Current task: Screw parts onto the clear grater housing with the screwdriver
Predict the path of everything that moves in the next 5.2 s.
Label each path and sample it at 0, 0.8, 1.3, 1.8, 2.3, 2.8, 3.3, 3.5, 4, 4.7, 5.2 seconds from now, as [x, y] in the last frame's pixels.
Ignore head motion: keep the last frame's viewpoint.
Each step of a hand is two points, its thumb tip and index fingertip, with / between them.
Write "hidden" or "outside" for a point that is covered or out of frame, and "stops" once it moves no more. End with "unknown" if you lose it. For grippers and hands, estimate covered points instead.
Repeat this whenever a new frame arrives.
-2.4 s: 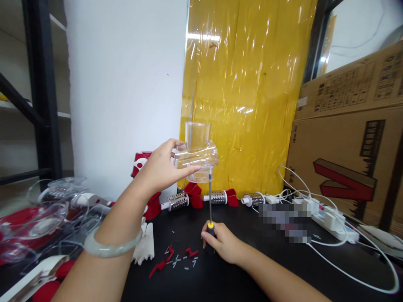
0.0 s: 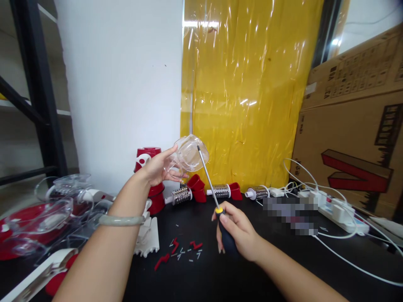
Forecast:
clear plastic grater housing: [190, 154] [178, 142] [178, 136] [192, 147] [199, 149] [202, 150] [200, 149] [200, 150] [201, 150] stops
black and yellow screwdriver: [217, 204] [212, 209] [208, 213] [208, 220] [211, 223] [212, 224] [212, 224] [214, 225] [215, 226] [217, 226] [219, 227]
left hand: [180, 147]/[188, 159] [171, 144]/[171, 142] [177, 147]/[168, 133] [188, 160]/[181, 139] [192, 165]/[187, 142] [194, 166]/[187, 143] [193, 165]/[186, 142] [192, 165]/[186, 142] [194, 166]/[187, 143] [197, 167]/[187, 144] [200, 167]/[188, 143]
right hand: [220, 216]/[215, 221] [216, 219]/[210, 226] [210, 226]/[206, 234] [202, 241]/[207, 237] [205, 245]/[199, 225] [206, 242]/[200, 220] [207, 244]/[200, 215] [204, 256]/[202, 213] [207, 267]/[200, 221] [217, 269]/[208, 249] [215, 274]/[211, 252]

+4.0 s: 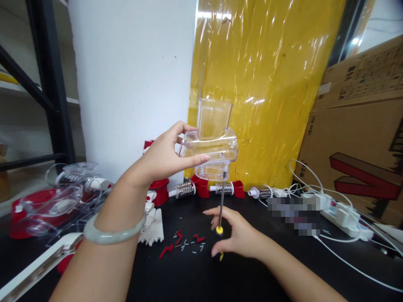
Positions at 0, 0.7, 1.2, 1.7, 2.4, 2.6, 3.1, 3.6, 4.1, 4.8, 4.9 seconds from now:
left hand: [204, 159]/[198, 136] [208, 161]/[198, 137] [211, 161]/[199, 136] [213, 161]/[200, 137] [211, 161]/[199, 138] [210, 160]/[198, 138] stops
right hand: [211, 259]/[205, 215] [221, 261]/[212, 242] [219, 267]/[214, 245] [215, 266]/[212, 242] [215, 270]/[210, 244] [218, 273]/[209, 234] [221, 276]/[206, 236] [224, 271]/[212, 244] [224, 260]/[218, 239] [224, 270]/[213, 242] [226, 271]/[211, 233]

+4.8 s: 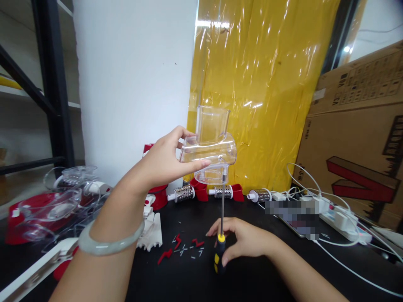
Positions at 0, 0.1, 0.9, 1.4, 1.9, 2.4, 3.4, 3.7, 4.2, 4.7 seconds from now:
right hand: [223, 274]/[212, 247] [226, 276]/[210, 237] [223, 274]/[209, 240] [220, 266]/[209, 237] [220, 260]/[208, 236] [218, 253]/[210, 239] [214, 254]/[216, 236] [215, 250]/[213, 239] [217, 258]/[217, 235] [218, 251]/[208, 227]

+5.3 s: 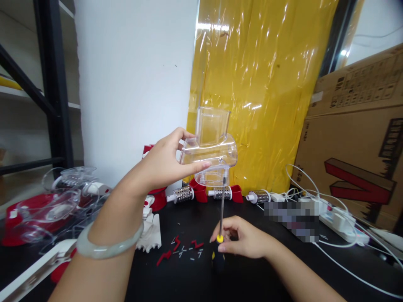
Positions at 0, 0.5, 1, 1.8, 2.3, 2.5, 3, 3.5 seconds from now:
right hand: [216, 256]/[213, 243] [218, 258]/[216, 238] [219, 264]/[209, 229] [219, 265]/[217, 237] [221, 262]/[211, 231] [219, 255]/[212, 245] [217, 257]/[210, 240] [217, 252]/[219, 253]

